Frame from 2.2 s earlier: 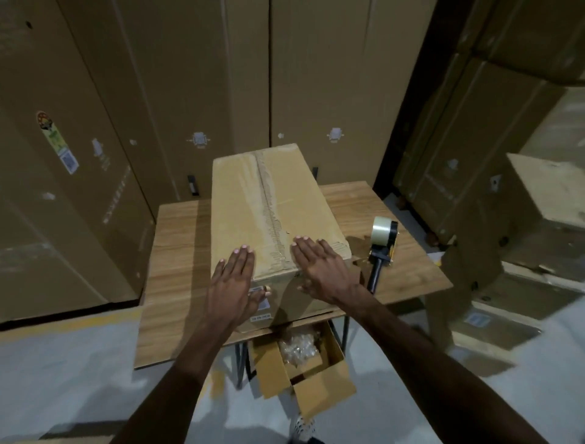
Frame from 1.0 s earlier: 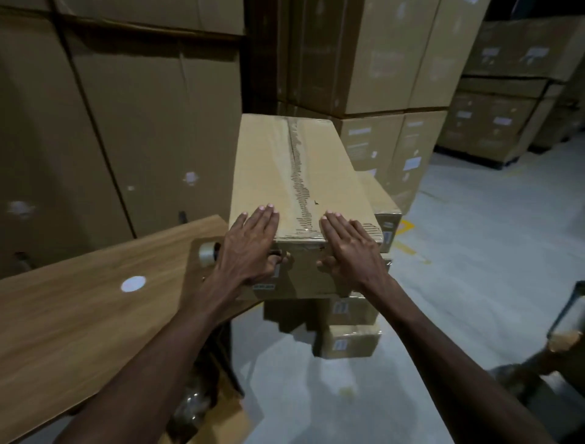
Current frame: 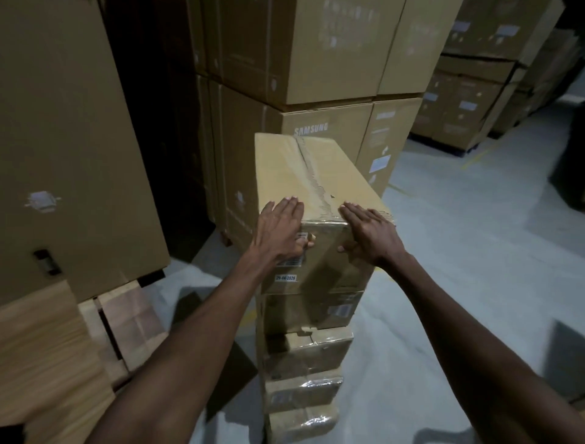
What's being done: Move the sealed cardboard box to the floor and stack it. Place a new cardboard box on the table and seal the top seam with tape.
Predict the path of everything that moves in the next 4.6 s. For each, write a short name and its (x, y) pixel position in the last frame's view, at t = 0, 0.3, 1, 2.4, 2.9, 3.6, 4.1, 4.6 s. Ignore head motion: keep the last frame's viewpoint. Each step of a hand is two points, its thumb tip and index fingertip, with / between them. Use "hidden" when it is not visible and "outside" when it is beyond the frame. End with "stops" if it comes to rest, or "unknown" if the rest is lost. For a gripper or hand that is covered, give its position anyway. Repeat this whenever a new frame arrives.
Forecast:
cardboard box with torn, taped seam: (315, 206) (320, 206) (294, 210) stops
left hand: (314, 239)/(301, 197) (324, 235)/(313, 189) (297, 335)/(265, 291) unknown
right hand: (338, 250)/(342, 206) (344, 242)/(350, 198) (294, 333)/(302, 271) unknown

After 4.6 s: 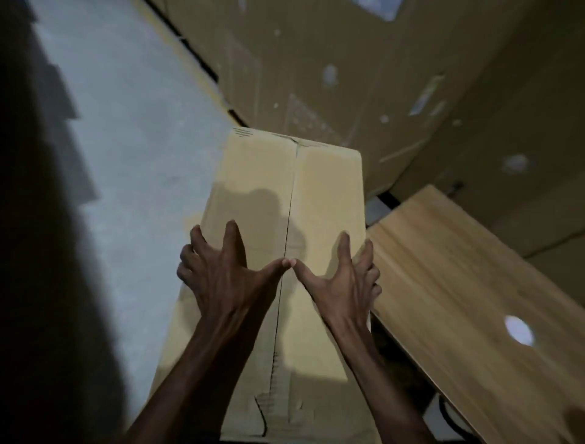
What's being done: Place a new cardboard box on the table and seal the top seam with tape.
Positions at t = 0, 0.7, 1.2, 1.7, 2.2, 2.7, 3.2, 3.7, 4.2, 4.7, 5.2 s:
long plain cardboard box: (279, 284) (517, 296) (528, 303) (533, 304) (533, 301) (525, 308) stops
left hand: (291, 257)/(236, 234) (551, 278)/(508, 232) (577, 294)/(553, 258) outside outside outside outside outside outside outside outside
right hand: (293, 259)/(345, 231) (562, 283)/outside outside outside outside outside outside outside outside outside outside

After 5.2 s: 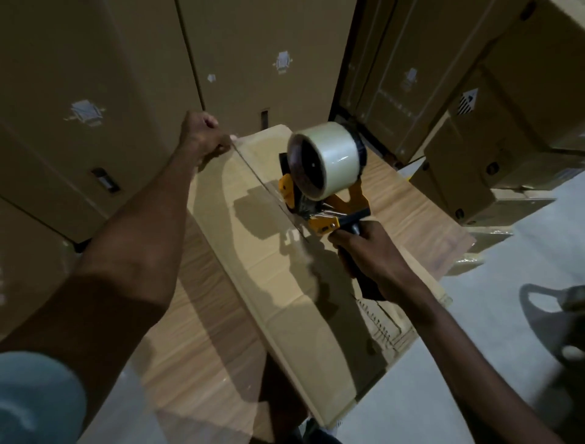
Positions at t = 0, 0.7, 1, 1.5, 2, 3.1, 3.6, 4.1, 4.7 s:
long plain cardboard box: (306, 261) (306, 261) (306, 261) (300, 262) (300, 261) (307, 271) (311, 278) (319, 289) (327, 301)
yellow and black tape dispenser: (327, 201) (305, 196) (303, 198) (308, 212) (325, 230) (403, 328) (427, 362) (453, 388) (462, 417)
left hand: (238, 139)/(220, 126) (232, 139)/(217, 130) (220, 132)/(216, 136) (255, 166)/(242, 145) (271, 186)/(255, 161) (304, 227)/(285, 200) (324, 254)/(308, 225) (349, 283)/(324, 247) (383, 304)/(351, 264)
right hand: (330, 232)/(331, 241) (307, 226)/(306, 238) (304, 227)/(303, 236) (316, 240)/(319, 254) (321, 257)/(328, 274) (401, 354)/(406, 368) (430, 392)/(438, 412) (448, 422)/outside outside

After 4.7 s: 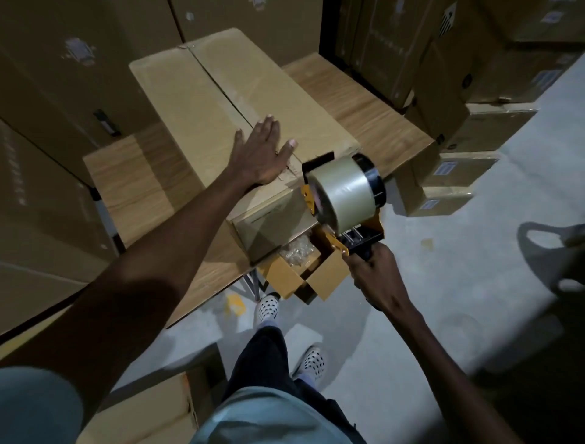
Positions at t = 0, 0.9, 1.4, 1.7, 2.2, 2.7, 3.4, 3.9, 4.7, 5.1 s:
long plain cardboard box: (242, 137) (252, 140) (250, 120) (254, 113) (265, 100) (270, 104) (266, 129) (257, 129) (252, 83) (230, 91)
yellow and black tape dispenser: (347, 218) (368, 232) (399, 144) (405, 87) (360, 115) (357, 123) stops
left hand: (293, 143)/(274, 122) (293, 142)/(262, 121) (290, 117)/(258, 102) (282, 102)/(248, 87) (281, 100)/(244, 86) (274, 113)/(245, 102) (302, 193)/(263, 152) (291, 206)/(262, 154) (248, 123)/(222, 108) (195, 86)/(179, 73)
right hand: (346, 255)/(360, 271) (353, 262)/(354, 264) (381, 166)/(387, 169) (387, 105)/(393, 104) (354, 132)/(357, 136) (351, 139)/(362, 148) (305, 162)/(302, 148) (296, 194)/(294, 158) (279, 119)/(279, 115) (229, 84)/(218, 69)

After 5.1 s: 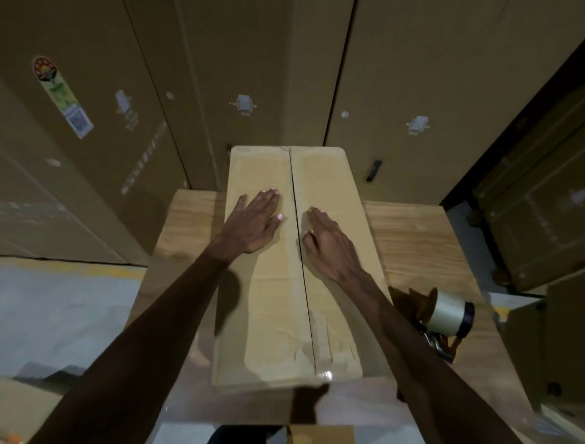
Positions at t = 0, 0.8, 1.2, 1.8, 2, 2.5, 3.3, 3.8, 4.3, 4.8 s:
long plain cardboard box: (294, 261) (296, 227) (300, 230) (301, 242) (302, 248) (299, 254) (297, 255) (299, 262) (294, 271) (223, 268)
left hand: (279, 215)/(277, 191) (276, 151)/(287, 137) (281, 154)/(290, 140) (292, 159)/(293, 142) (292, 158)/(292, 142) (294, 171)/(296, 154) (304, 221)/(296, 193) (306, 244)/(303, 217) (302, 248)/(298, 220) (266, 266)/(251, 237)
right hand: (310, 233)/(311, 210) (278, 165)/(288, 151) (275, 173)/(288, 159) (276, 194)/(290, 177) (276, 212)/(291, 193) (277, 241)/(293, 220) (273, 275)/(295, 249) (276, 315)/(297, 281) (286, 359)/(313, 317) (305, 292)/(316, 262)

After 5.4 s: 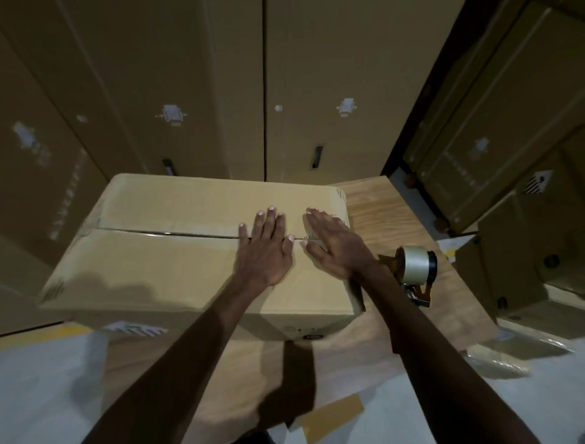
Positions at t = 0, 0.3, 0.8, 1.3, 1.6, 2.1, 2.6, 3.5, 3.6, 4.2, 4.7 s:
long plain cardboard box: (208, 252) (201, 249) (215, 254) (217, 248) (220, 250) stops
yellow and black tape dispenser: (414, 279) (414, 279) (410, 289) (404, 285) (413, 274) (457, 246) (467, 240) (475, 236) (475, 237) (418, 254) (398, 269)
left hand: (291, 235)/(280, 211) (310, 236)/(298, 206) (333, 240)/(314, 207) (336, 242)/(325, 213) (338, 243)/(325, 213) (383, 221)/(381, 200) (387, 221)/(386, 207) (394, 223)/(391, 215) (392, 222)/(387, 210) (345, 182)/(347, 185) (344, 174)/(339, 174)
right hand: (305, 242)/(310, 212) (350, 223)/(365, 202) (407, 304)/(414, 316) (394, 299)/(394, 301) (407, 293)/(406, 297) (430, 266)/(425, 275) (432, 260)/(424, 269) (445, 262)/(439, 271) (449, 265)/(443, 273) (400, 281)/(400, 286) (375, 290)/(371, 291)

